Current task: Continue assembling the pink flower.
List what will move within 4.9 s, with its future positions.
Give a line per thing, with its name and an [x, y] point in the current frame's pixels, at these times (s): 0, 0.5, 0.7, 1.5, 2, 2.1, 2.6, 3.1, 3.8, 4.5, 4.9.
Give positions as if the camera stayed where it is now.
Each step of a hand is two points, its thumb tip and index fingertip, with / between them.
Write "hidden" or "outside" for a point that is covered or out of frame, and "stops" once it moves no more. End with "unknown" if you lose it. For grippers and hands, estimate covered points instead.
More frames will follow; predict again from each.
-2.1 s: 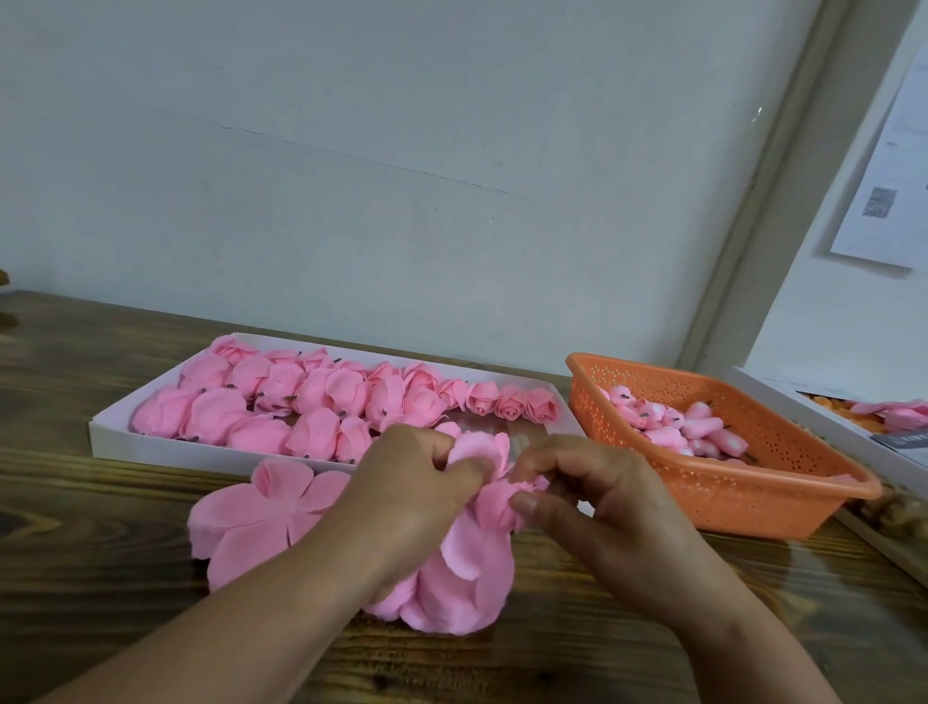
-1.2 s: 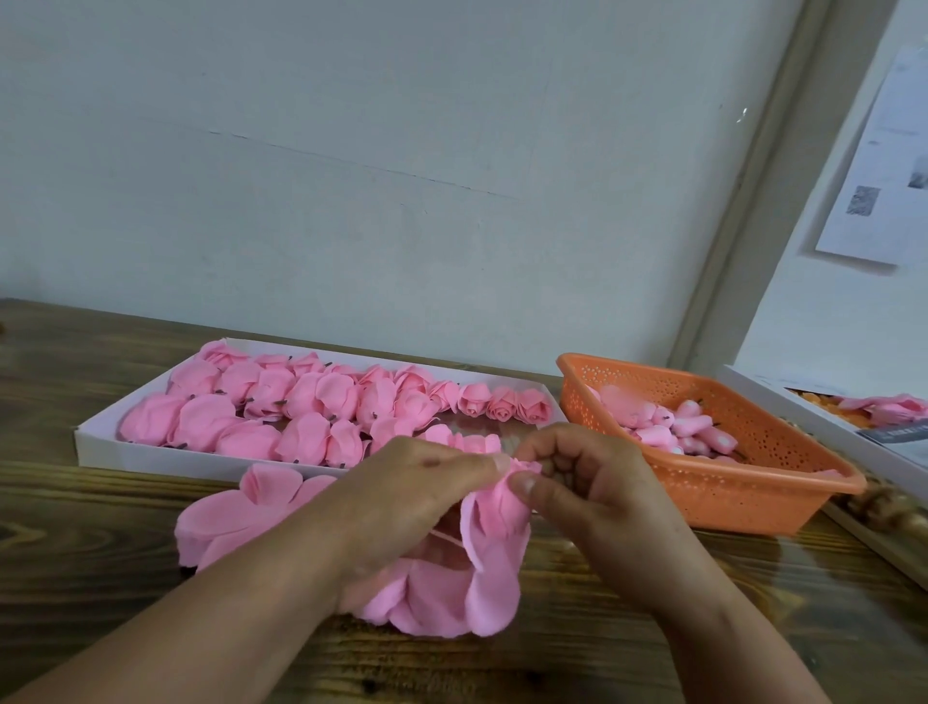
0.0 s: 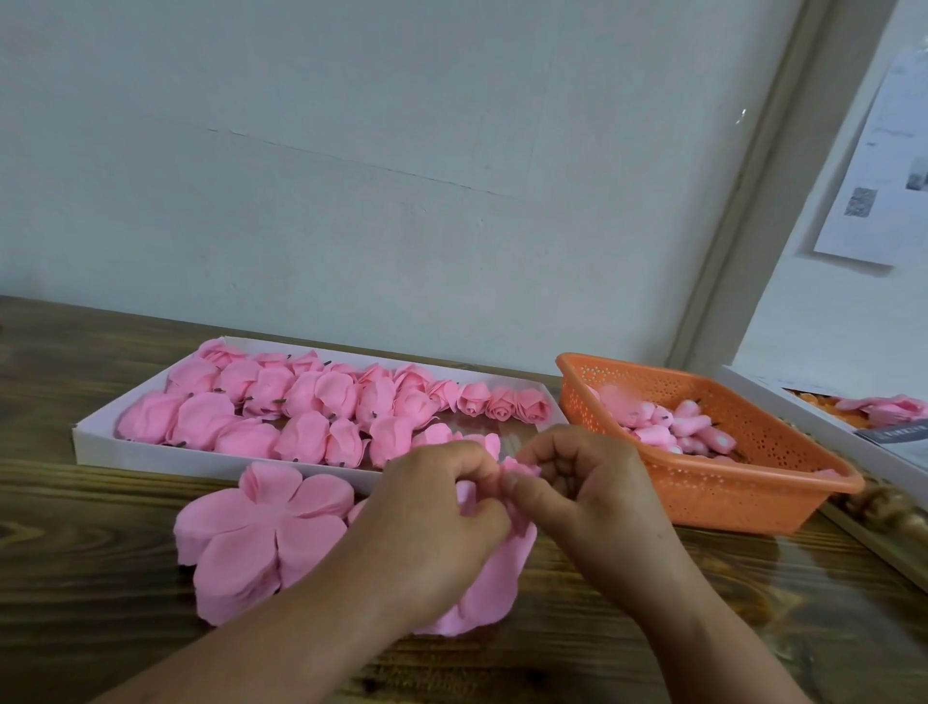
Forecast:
pink fabric rose: [508, 501] [529, 489] [530, 490] [495, 493] [497, 492] [497, 493] [500, 510] [504, 511] [500, 489] [497, 505] [505, 509]
left hand: [518, 490]/[521, 509] [500, 505]/[518, 481] [490, 510]/[508, 492] [496, 453]/[495, 501] [493, 457]/[516, 514] [498, 458]/[527, 501] [516, 476]/[509, 530] [525, 492]/[523, 541] [513, 460]/[535, 423] [511, 468]/[505, 484] [479, 502]/[518, 496]
right hand: [492, 471]/[506, 483] [543, 445]/[546, 455] [535, 451]/[542, 464] [503, 457]/[512, 473] [504, 499]/[510, 478] [501, 490]/[513, 472] [506, 470]/[512, 488] [511, 465]/[520, 503] [513, 491]/[502, 495] [503, 468]/[505, 482] [518, 479]/[533, 490]

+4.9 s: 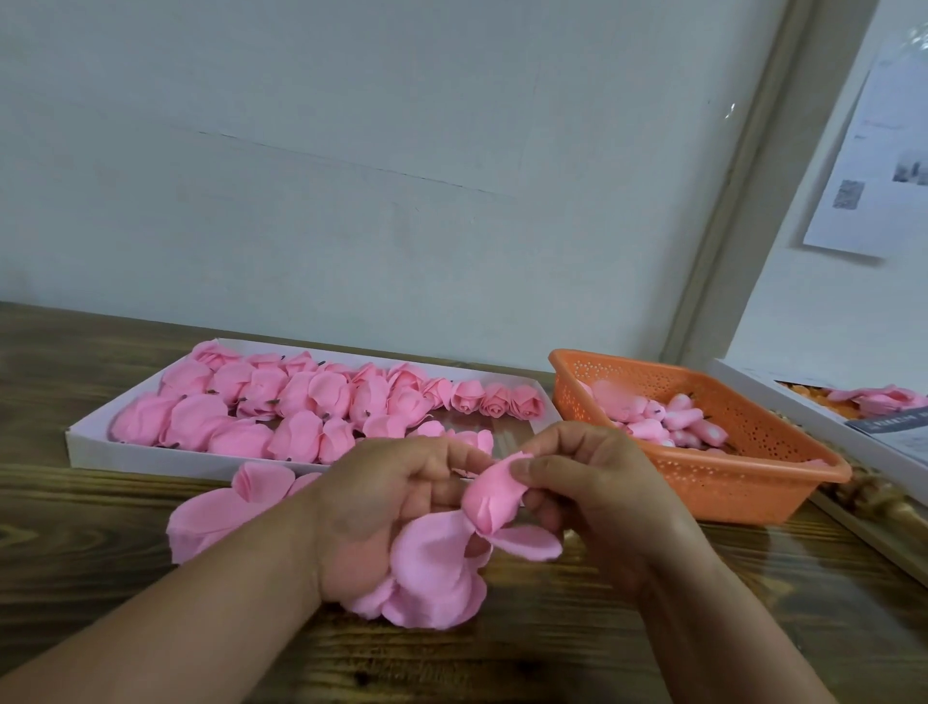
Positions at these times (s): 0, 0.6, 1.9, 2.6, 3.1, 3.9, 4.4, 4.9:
pink fabric rose: [493, 502] [523, 500] [493, 485] [481, 485] [454, 442] [487, 468] [496, 469] [491, 454]
left hand: [467, 496]/[506, 489] [486, 547]/[523, 472] [505, 473]/[514, 454] [493, 477]/[509, 477] [459, 427]/[481, 425] [500, 464]/[517, 455] [498, 437]/[530, 462] [485, 444]/[514, 439]
right hand: [507, 473]/[520, 483] [537, 468]/[542, 476] [506, 460]/[512, 479] [508, 429]/[495, 448] [469, 527]/[469, 458] [472, 482]/[470, 482] [489, 464]/[507, 466] [498, 468]/[494, 422]

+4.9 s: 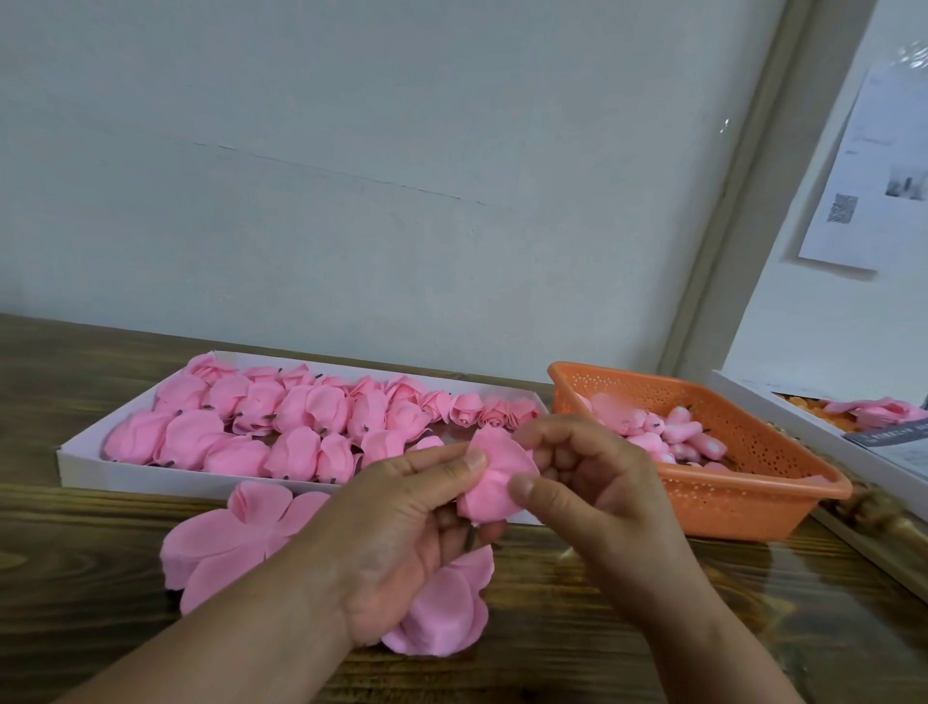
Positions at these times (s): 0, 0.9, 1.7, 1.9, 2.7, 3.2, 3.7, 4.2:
pink fabric rose: [493, 476] [492, 487] [478, 482] [478, 492] [445, 473] [455, 482] [496, 453] hidden
left hand: [487, 466]/[515, 459] [488, 478]/[512, 467] [517, 485]/[525, 459] [539, 526]/[533, 501] [514, 404]/[553, 453] [472, 414]/[510, 444] [539, 391]/[560, 443] [528, 421]/[527, 443]
right hand: [501, 493]/[497, 444] [504, 481]/[525, 499] [499, 466]/[488, 470] [503, 470]/[500, 475] [518, 455]/[519, 455] [437, 495]/[448, 475] [487, 463]/[496, 468] [625, 417]/[652, 383]

